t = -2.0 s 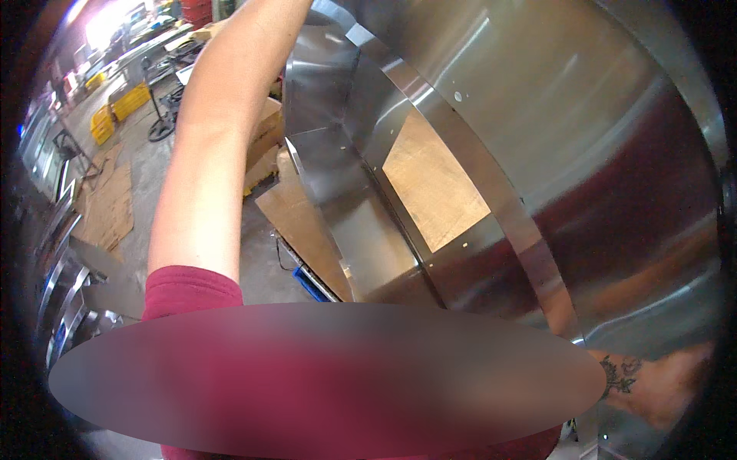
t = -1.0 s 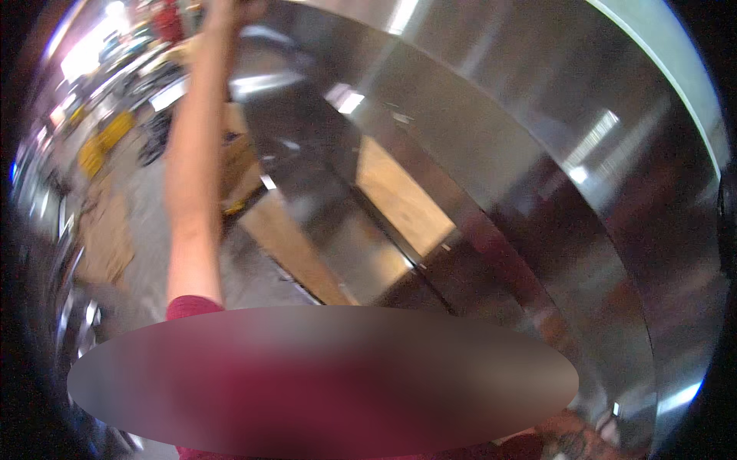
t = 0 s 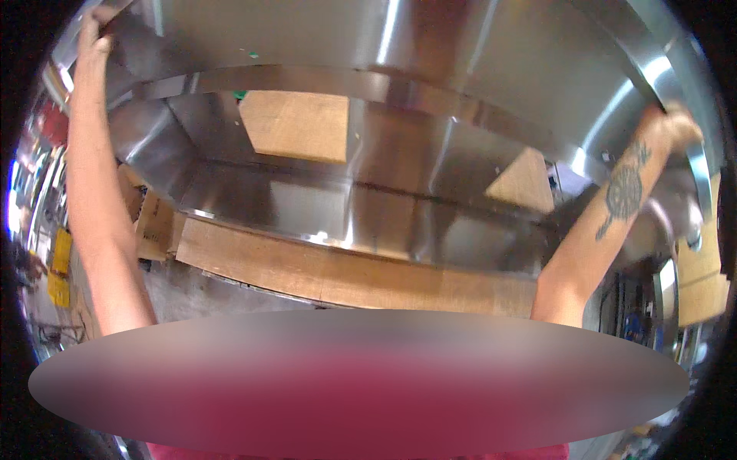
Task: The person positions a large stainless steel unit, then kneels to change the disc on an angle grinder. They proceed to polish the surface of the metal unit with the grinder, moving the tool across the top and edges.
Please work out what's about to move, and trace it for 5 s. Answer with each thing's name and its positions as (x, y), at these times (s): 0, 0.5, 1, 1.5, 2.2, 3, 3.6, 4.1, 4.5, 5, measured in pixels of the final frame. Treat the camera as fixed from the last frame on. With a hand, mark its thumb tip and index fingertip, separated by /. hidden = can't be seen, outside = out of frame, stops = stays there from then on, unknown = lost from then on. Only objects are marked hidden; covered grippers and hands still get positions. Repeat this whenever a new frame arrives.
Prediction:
large stainless steel range hood: (403, 109) (418, 128) (358, 207) (369, 307) (374, 240) (407, 214) (417, 201) (423, 195) (404, 219) (404, 219)
left hand: (101, 13)/(104, 12) (63, 72)/(79, 59) (64, 348)/(67, 317) (202, 427)/(212, 406) (216, 355)/(224, 341) (229, 294)/(241, 291) (232, 277)/(240, 274) (237, 269)/(244, 268) (242, 322)/(249, 323) (368, 348)/(365, 340)
right hand: (692, 113)/(685, 93) (705, 190)/(701, 174) (639, 373)/(636, 363) (458, 439)/(451, 431) (461, 393)/(455, 382) (463, 336)/(458, 324) (458, 329)/(448, 322) (460, 322)/(452, 320) (458, 374)/(448, 385) (442, 376)/(444, 378)

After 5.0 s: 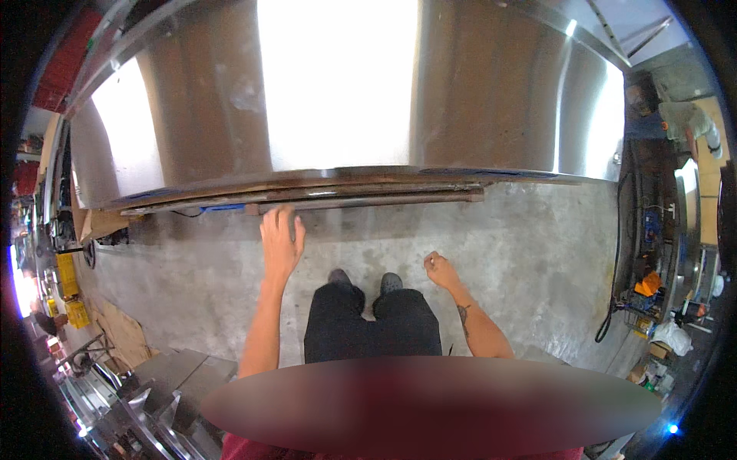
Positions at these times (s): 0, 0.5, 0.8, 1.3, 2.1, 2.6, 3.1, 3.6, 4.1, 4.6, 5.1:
green and grey angle grinder: hidden hidden hidden (396, 161) (401, 178) (396, 244) (366, 248) (372, 253) (369, 251) (356, 255) (355, 256)
red polishing disc: hidden hidden (366, 177) (374, 202) (392, 173) (367, 246) (356, 234) (371, 231) (357, 231) (343, 230) (345, 235)
small metal lock nut: hidden hidden hidden (398, 131) (400, 142) hidden hidden hidden hidden (347, 217) (346, 230)
left hand: (299, 222)/(292, 212) (306, 192)/(301, 188) (309, 186)/(303, 184) (306, 185)/(297, 181) (299, 192)/(295, 190) (357, 228)/(367, 226) (341, 224)/(368, 225) (352, 229)/(376, 230) (343, 225)/(369, 227) (330, 226)/(357, 227) (331, 228)/(358, 230)
right hand: (425, 257)/(430, 260) (397, 178)/(400, 175) (393, 156)/(394, 152) (401, 222)/(404, 223) (391, 180)/(410, 165) (391, 253)/(397, 230) (382, 219)/(385, 207) (382, 228)/(376, 200) (361, 217)/(356, 215) (366, 228)/(364, 226) (356, 231)/(352, 228)

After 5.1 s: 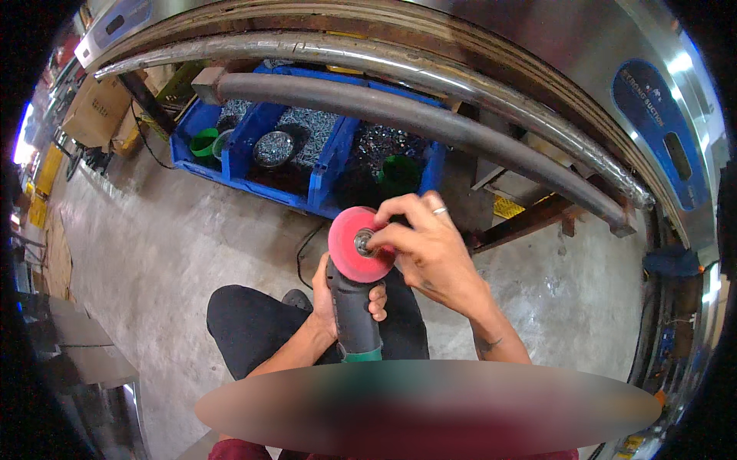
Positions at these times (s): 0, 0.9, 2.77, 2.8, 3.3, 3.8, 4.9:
green and grey angle grinder: (355, 310) (360, 317) (365, 321) (364, 318) (364, 317) (364, 316) (355, 312)
red polishing disc: (360, 244) (363, 242) (363, 250) (362, 246) (364, 247) (361, 245) (404, 182)
left hand: (330, 247)/(378, 263) (332, 249)/(382, 266) (338, 255)/(390, 273) (338, 254)/(390, 271) (337, 251)/(388, 268) (337, 251)/(386, 267) (315, 255)/(355, 271)
right hand: (383, 250)/(379, 240) (388, 248)/(379, 237) (384, 259)/(377, 251) (386, 258)/(377, 249) (391, 250)/(379, 242) (380, 237)/(377, 223) (409, 174)/(422, 171)

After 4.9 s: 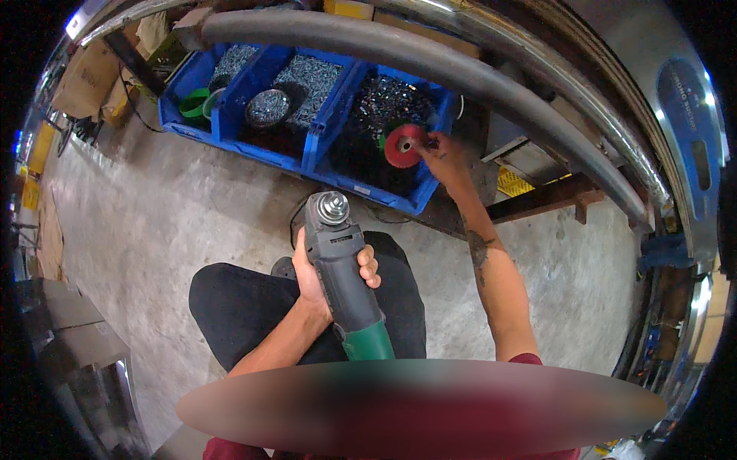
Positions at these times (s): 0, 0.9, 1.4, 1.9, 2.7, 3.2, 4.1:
green and grey angle grinder: (348, 285) (342, 286) (331, 291) (327, 290) (334, 289) (334, 285) (334, 282)
red polishing disc: (405, 146) (408, 159) (409, 167) stops
left hand: (306, 220)/(350, 239) (301, 225)/(350, 247) (285, 237)/(329, 245) (281, 238)/(330, 237) (283, 240)/(333, 251) (286, 240)/(339, 251) (290, 241)/(339, 247)
right hand: (412, 138)/(425, 136) (403, 160)/(403, 149) (371, 162)/(371, 164) (457, 184)/(460, 173) (393, 178)/(398, 167) (355, 160)/(383, 149) (361, 154)/(388, 154)

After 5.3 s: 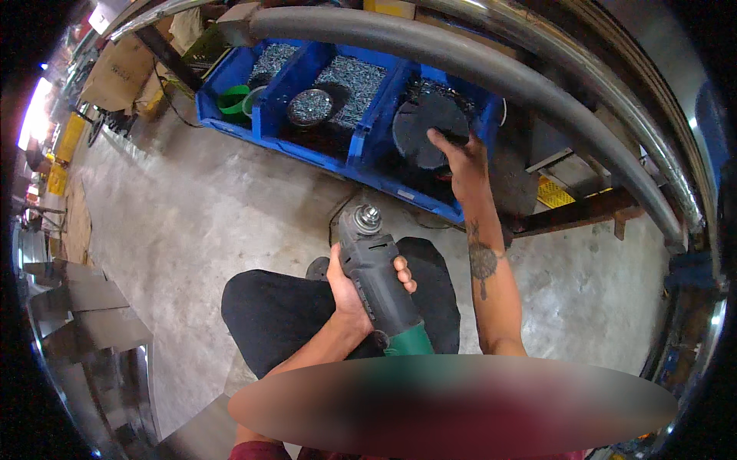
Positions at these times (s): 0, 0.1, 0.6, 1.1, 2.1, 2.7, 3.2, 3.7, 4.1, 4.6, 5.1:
green and grey angle grinder: (382, 290) (384, 287) (384, 296) (381, 298) (376, 305) (333, 319) (343, 308) (353, 312) (361, 302) (370, 300) (371, 300)
grey sanding disc with blue edge: (431, 130) (416, 143) (379, 212) (377, 218) (356, 221) (292, 248) (303, 230) (313, 231) (333, 221) stops
dark piece of sandpaper: hidden hidden hidden hidden hidden hidden hidden (365, 116) (330, 113) stops
left hand: (337, 239)/(389, 251) (338, 239)/(389, 250) (348, 237)/(399, 247) (352, 240)/(398, 257) (331, 248)/(381, 263) (294, 265)/(335, 269) (288, 258)/(337, 266) (293, 264)/(350, 268) (315, 249)/(361, 259) (318, 244)/(370, 252) (319, 242)/(372, 250)
right hand: (430, 133)/(442, 123) (420, 154)/(429, 143) (382, 218)/(387, 172) (384, 229)/(379, 206) (429, 146)/(435, 131) (402, 161)/(390, 143) (398, 141)/(406, 126) (374, 106)/(389, 97) (331, 163)/(334, 140) (327, 197)/(339, 163) (328, 190)/(332, 154)

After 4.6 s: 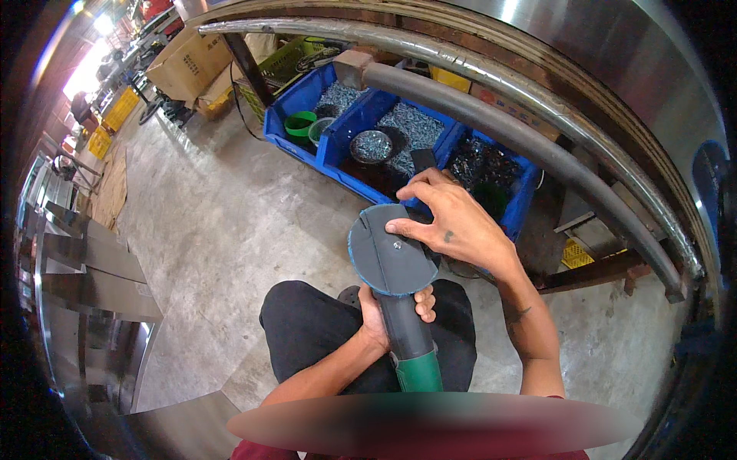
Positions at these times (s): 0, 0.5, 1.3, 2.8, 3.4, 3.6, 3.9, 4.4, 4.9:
left hand: (369, 269)/(415, 283) (370, 267)/(418, 280) (376, 268)/(424, 278) (374, 264)/(428, 273) (371, 265)/(424, 275) (368, 264)/(421, 275) (370, 265)/(420, 268) (370, 262)/(423, 267) (378, 261)/(427, 274)
right hand: (394, 228)/(406, 202) (396, 222)/(404, 194) (403, 207)/(403, 193) (397, 212)/(401, 198) (403, 216)/(401, 200) (422, 269)/(415, 249) (424, 297)/(419, 266) (427, 292)/(422, 265) (415, 258)/(415, 235)

